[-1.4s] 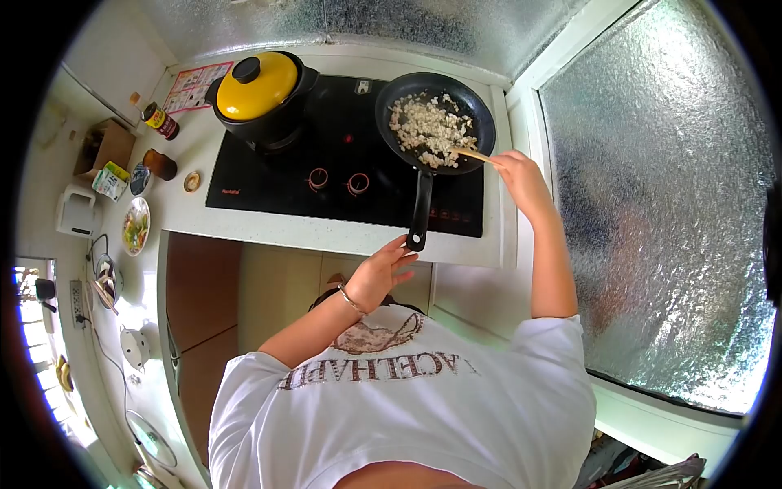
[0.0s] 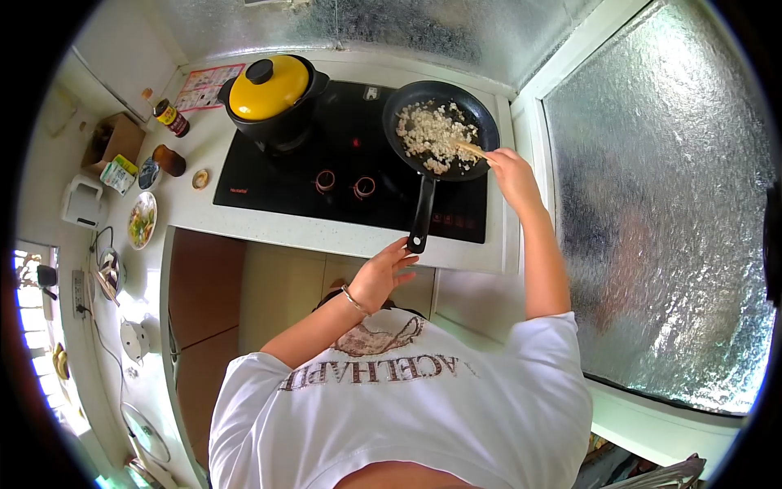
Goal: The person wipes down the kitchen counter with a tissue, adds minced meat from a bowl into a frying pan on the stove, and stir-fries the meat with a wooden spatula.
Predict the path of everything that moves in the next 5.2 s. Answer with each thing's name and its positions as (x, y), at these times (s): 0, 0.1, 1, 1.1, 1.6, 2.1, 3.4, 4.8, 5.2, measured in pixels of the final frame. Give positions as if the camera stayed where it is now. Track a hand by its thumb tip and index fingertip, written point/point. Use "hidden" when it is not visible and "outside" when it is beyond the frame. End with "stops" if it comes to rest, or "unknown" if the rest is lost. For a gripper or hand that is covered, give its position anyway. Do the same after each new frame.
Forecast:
wooden spatula: (477, 152) (471, 157) (455, 142) (458, 133) (442, 146) (475, 165) (485, 158) (149, 220) (151, 220)
left hand: (402, 249)/(410, 239) (402, 253)/(410, 242) (406, 251)/(414, 240) (405, 250)/(413, 239) (407, 256)/(413, 242) (406, 258)/(411, 243) (405, 255)/(412, 242) (173, 321)/(186, 312) (190, 305)/(204, 298)
right hand: (494, 162)/(490, 156) (489, 169)/(485, 163) (468, 154)/(465, 148) (470, 148)/(468, 140) (455, 163)/(452, 154) (486, 187)/(485, 179) (510, 203)/(503, 196) (161, 223)/(163, 225) (171, 235)/(174, 239)

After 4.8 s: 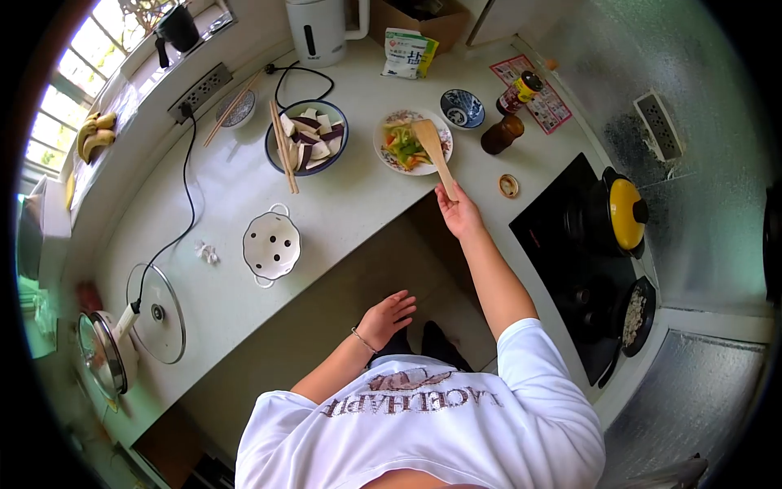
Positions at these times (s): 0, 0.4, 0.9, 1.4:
left hand: (397, 296)/(409, 292) (442, 303)/(452, 303) (525, 435)/(521, 434) outside
right hand: (458, 182)/(451, 182) (486, 225)/(474, 224) (490, 467)/(485, 467) outside

